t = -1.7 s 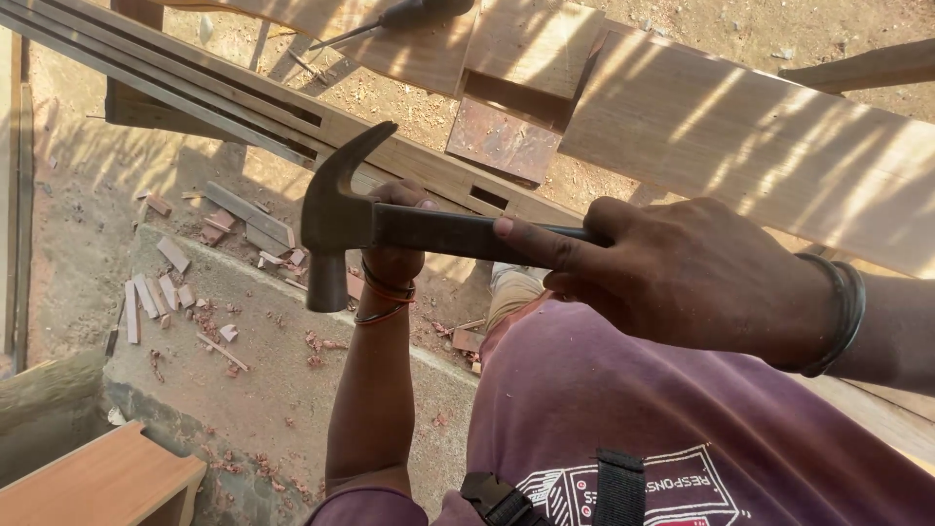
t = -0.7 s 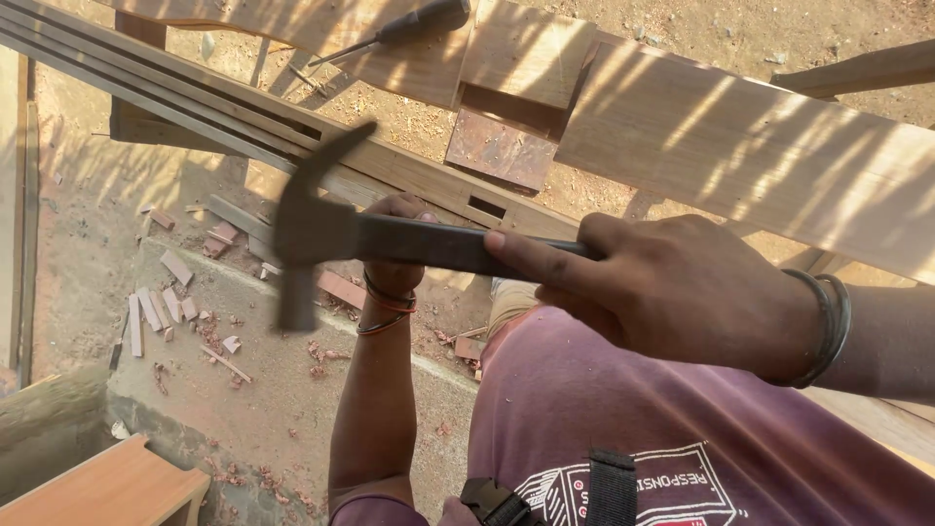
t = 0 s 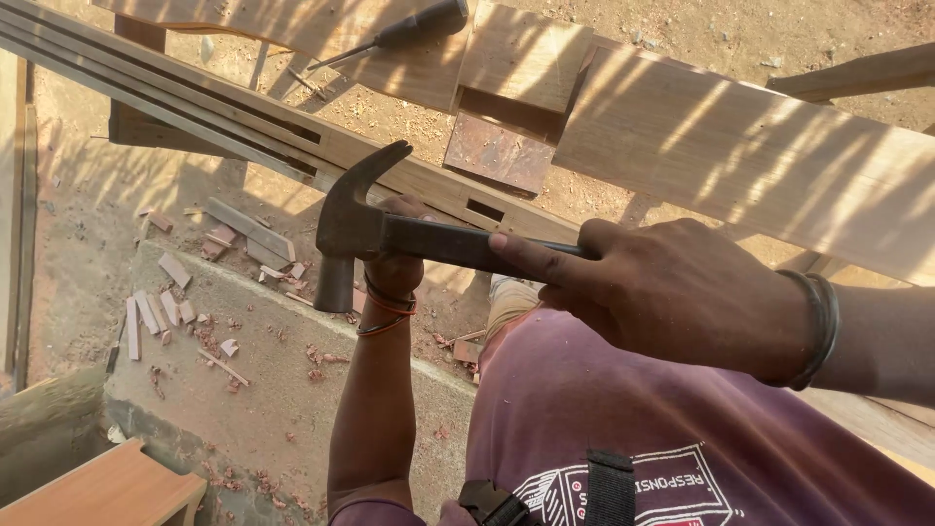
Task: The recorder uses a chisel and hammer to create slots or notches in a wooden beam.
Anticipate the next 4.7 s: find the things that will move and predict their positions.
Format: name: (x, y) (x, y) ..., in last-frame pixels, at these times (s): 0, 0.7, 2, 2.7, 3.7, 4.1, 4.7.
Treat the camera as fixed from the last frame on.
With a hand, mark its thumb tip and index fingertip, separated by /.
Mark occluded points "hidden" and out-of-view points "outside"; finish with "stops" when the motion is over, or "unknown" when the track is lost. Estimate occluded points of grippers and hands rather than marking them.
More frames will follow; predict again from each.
black claw hammer: (431, 241) (444, 227) (499, 136) (432, 235) (435, 235) (350, 267) (321, 262)
left hand: (431, 214)/(426, 218) (412, 209)/(394, 177) (447, 217)/(435, 231) (431, 216)/(424, 205) (436, 226)/(431, 230) (448, 213)/(437, 231) (432, 227)/(435, 226)
right hand: (566, 309)/(487, 239) (575, 303)/(520, 232) (620, 267)/(598, 164) (569, 317)/(516, 236) (565, 317)/(497, 240) (551, 343)/(514, 269) (549, 342)/(512, 267)

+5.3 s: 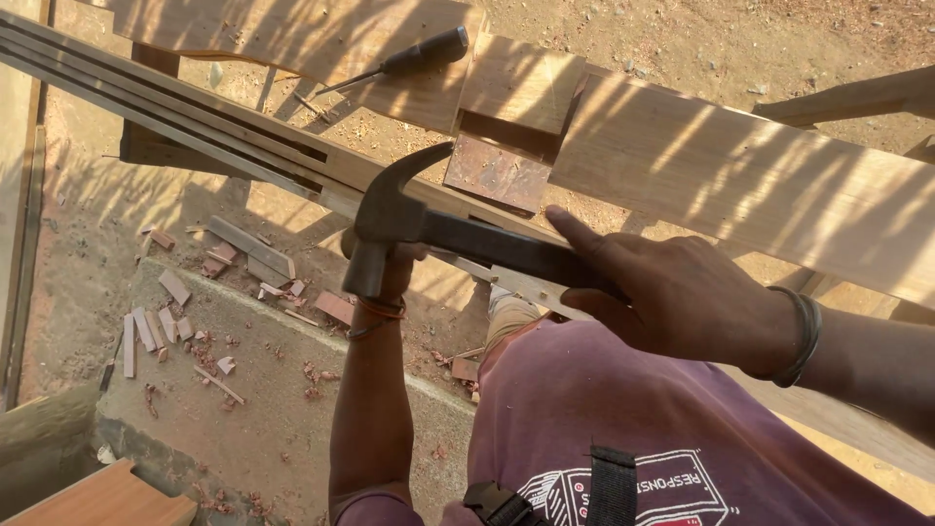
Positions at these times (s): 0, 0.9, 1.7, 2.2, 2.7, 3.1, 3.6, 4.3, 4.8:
black claw hammer: (470, 238) (590, 282) stops
wooden-handled chisel: (383, 245) (308, 293) (347, 287) (346, 291) (349, 291) (349, 285) (352, 276) (358, 271) (360, 271)
left hand: (402, 227)/(405, 221) (319, 256)/(291, 266) (351, 266)/(358, 278) (350, 267)/(357, 279) (354, 265)/(360, 278) (351, 255)/(358, 270) (366, 242)/(368, 256) (377, 235)/(377, 248) (376, 236)/(376, 251)
right hand: (581, 307)/(548, 227) (643, 332)/(649, 292) (639, 328)/(651, 291) (636, 327)/(660, 300) stops

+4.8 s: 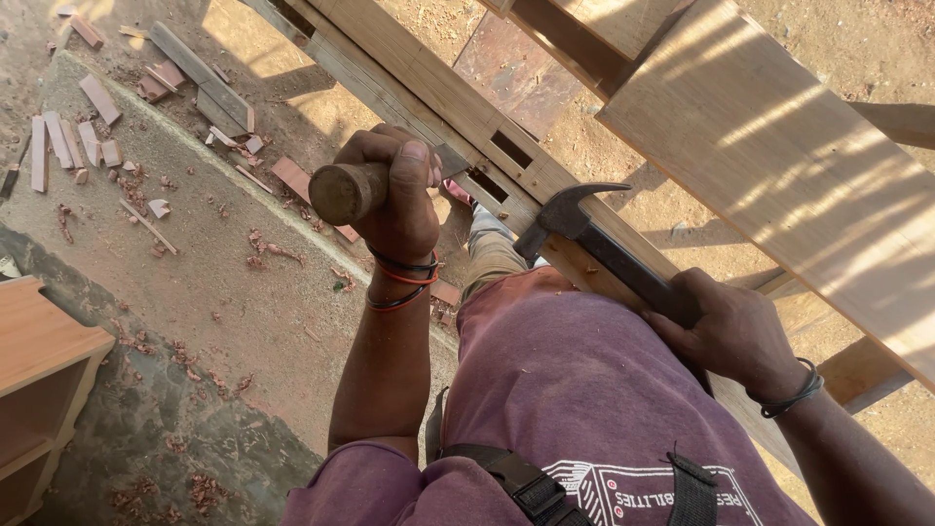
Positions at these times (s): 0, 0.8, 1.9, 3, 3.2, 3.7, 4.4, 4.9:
black claw hammer: (614, 256) (613, 256) (489, 199) (358, 217) (472, 192) (444, 189) (479, 205) (417, 231)
left hand: (413, 142)/(407, 161) (428, 139)/(421, 155) (453, 130)/(447, 122) (450, 141)/(424, 129) (445, 133)/(426, 132) (456, 134)/(426, 124) (448, 128)/(432, 106) (448, 131)/(438, 140)
right hand: (652, 318)/(673, 293) (650, 318)/(672, 294) (645, 309)/(660, 215) (609, 358)/(652, 230) (597, 294)/(607, 209) (610, 313)/(628, 209) (603, 301)/(620, 229) (603, 342)/(638, 239)

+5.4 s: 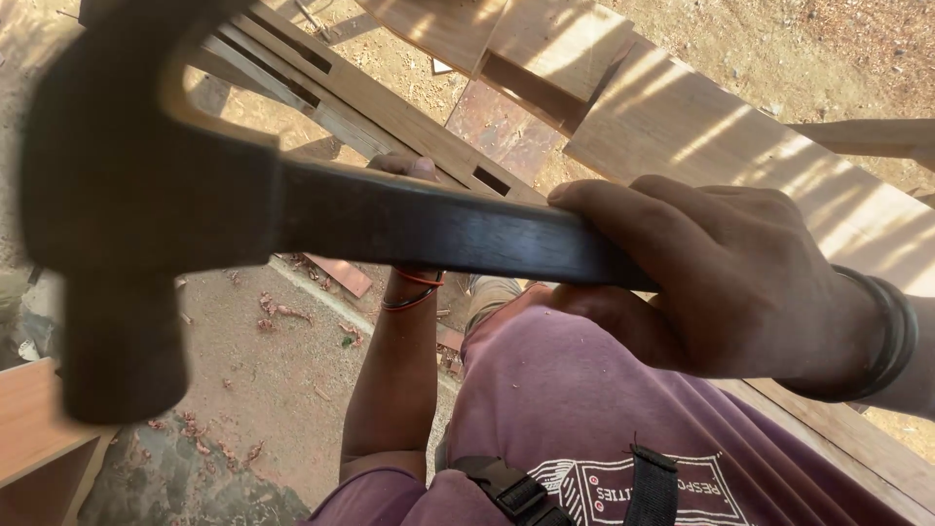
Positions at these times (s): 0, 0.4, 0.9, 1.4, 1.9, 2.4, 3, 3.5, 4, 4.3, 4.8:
black claw hammer: (365, 216) (448, 201) (452, 200) (467, 207) (477, 219) (578, 246) (612, 269) (602, 270) (615, 220) stops
wooden-handled chisel: hidden hidden hidden hidden hidden (388, 200) (445, 211) (399, 239) (385, 236) (395, 214) (395, 206)
left hand: (424, 164)/(415, 173) (428, 168)/(409, 156) (434, 160)/(423, 164) (446, 170)/(436, 170) (443, 184)/(441, 186) (406, 176)/(407, 190) (473, 183)/(469, 195) (414, 209)/(416, 228) (402, 204)/(402, 219) (422, 182)/(419, 200) (425, 175)/(420, 191)
right hand: (553, 301)/(561, 199) (569, 279)/(558, 214) (564, 277)/(558, 215) (569, 280)/(563, 213) (579, 283)/(564, 223) (641, 300)/(641, 257) (668, 317)/(670, 295) (664, 317)/(662, 290) (660, 292)/(672, 277) (651, 287)/(674, 281) (650, 288)/(674, 283)

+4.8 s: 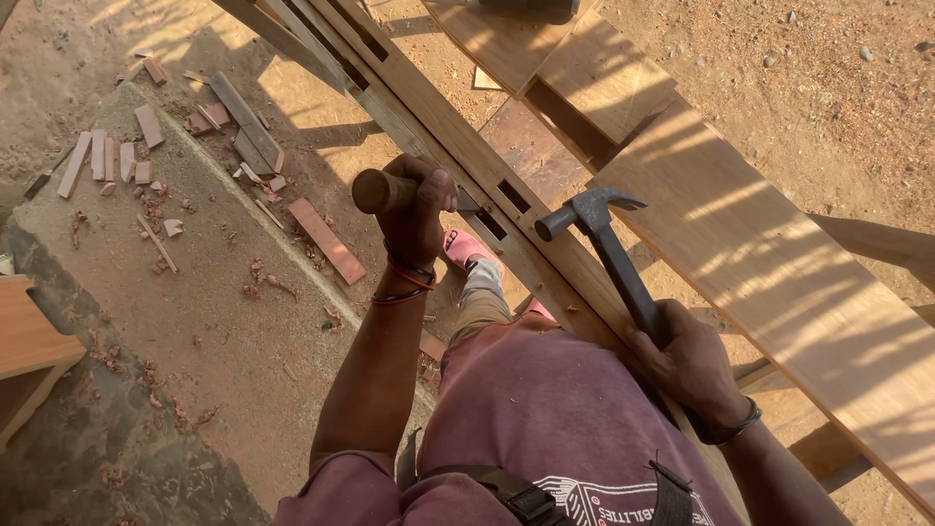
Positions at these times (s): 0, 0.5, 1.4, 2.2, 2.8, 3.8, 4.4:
black claw hammer: (614, 257) (608, 215) (434, 217) (419, 230) (461, 230) (435, 229) (476, 227)
left hand: (442, 173)/(434, 187) (440, 170)/(433, 182) (447, 184)/(439, 190) (447, 180)/(442, 192) (450, 186)/(445, 195) (453, 183)/(436, 196) (461, 184)/(451, 188)
right hand: (630, 332)/(653, 332) (636, 304)/(662, 286) (541, 306)/(545, 226) (544, 319)/(550, 241) (559, 309)/(563, 244) (563, 320)/(570, 242) (570, 311)/(565, 243)

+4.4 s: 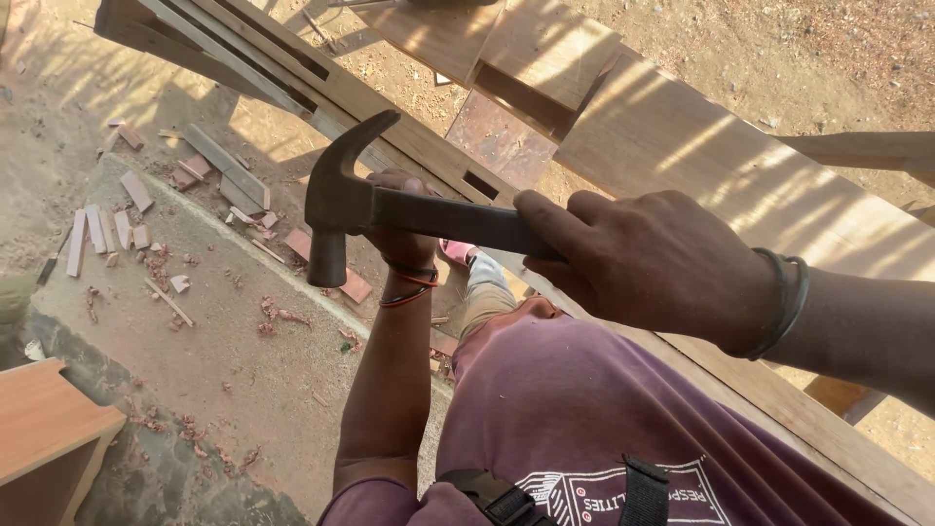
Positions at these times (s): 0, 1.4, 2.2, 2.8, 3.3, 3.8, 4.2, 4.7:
black claw hammer: (424, 215) (486, 143) (480, 150) (459, 170) (395, 221) (387, 228) (397, 234) (400, 234)
right hand: (536, 276)/(514, 210) (591, 248)/(585, 171) (590, 259)/(585, 174) (573, 268)/(565, 175) (541, 297)/(511, 204) (536, 306)/(508, 209) (537, 297)/(510, 217) (537, 298)/(517, 216)

